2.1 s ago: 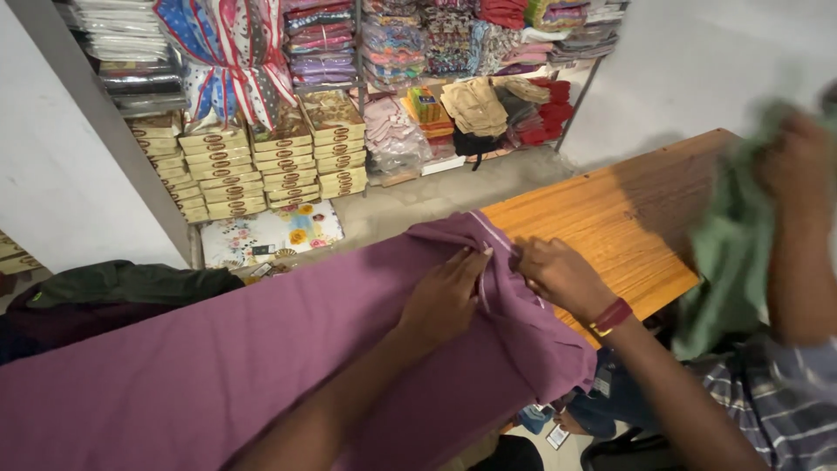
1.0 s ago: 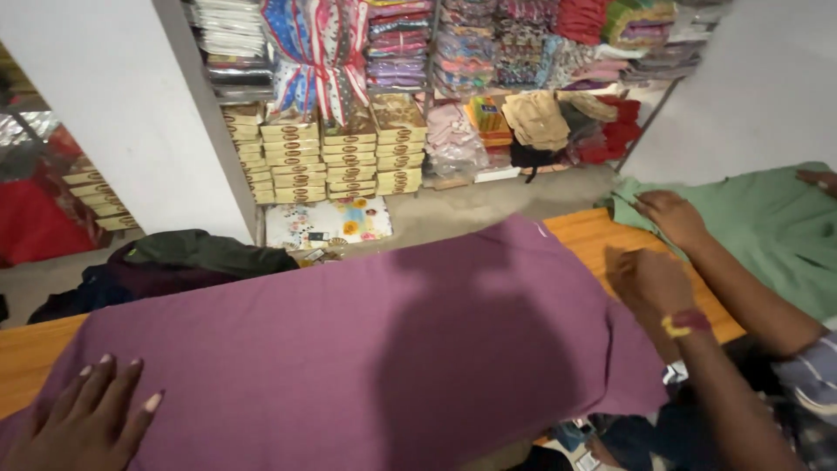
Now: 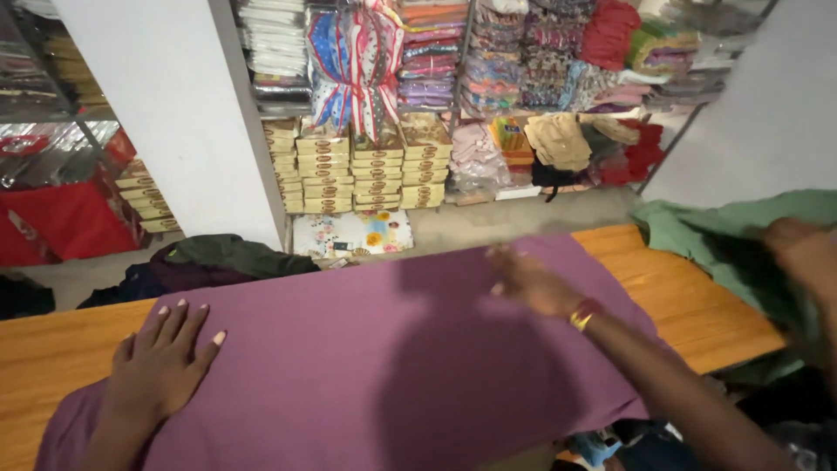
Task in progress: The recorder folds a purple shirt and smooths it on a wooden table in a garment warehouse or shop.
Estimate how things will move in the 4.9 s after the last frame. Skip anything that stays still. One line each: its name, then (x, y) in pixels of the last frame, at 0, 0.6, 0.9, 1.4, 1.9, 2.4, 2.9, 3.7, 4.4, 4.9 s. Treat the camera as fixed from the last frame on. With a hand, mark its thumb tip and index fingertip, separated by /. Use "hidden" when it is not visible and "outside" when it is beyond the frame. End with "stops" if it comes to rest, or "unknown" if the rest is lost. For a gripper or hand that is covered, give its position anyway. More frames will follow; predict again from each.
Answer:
purple shirt: (366, 366) (376, 360) (374, 359) (373, 353) (373, 356) (383, 361) (380, 364) (374, 362) (385, 371) (363, 358)
left hand: (214, 347)/(196, 307) (212, 343)/(194, 305) (216, 340)/(196, 303) (214, 334)/(195, 298) (213, 335)/(195, 297) (223, 380)/(201, 337) (239, 374)/(222, 336) (301, 362)/(286, 313) (270, 323)/(256, 283) (252, 325)/(238, 283)
right hand: (508, 280)/(497, 266) (558, 253)/(571, 236) (470, 316)/(478, 280) (633, 329)/(646, 312) (663, 386)/(682, 357) (652, 388)/(663, 368) (648, 327)/(653, 319) (557, 271)/(566, 247) (290, 334)/(298, 283) (519, 235)/(529, 233)

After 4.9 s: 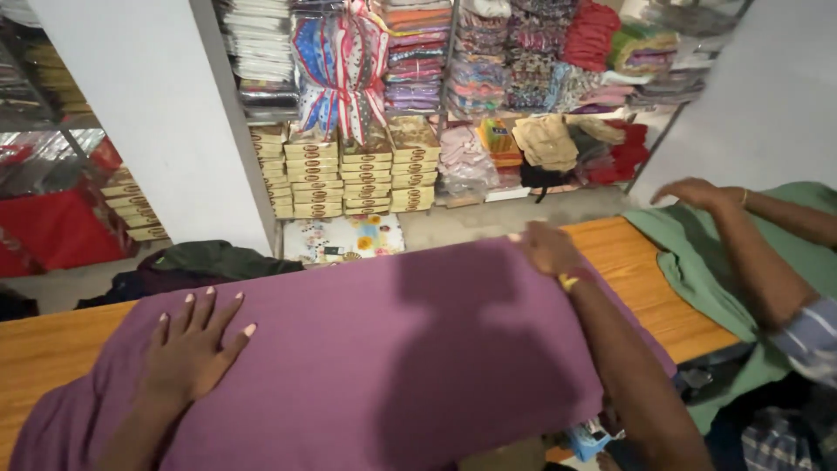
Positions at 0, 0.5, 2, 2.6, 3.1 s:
right hand: (511, 237)/(522, 235) (518, 236)/(535, 213) (528, 234)/(545, 222) stops

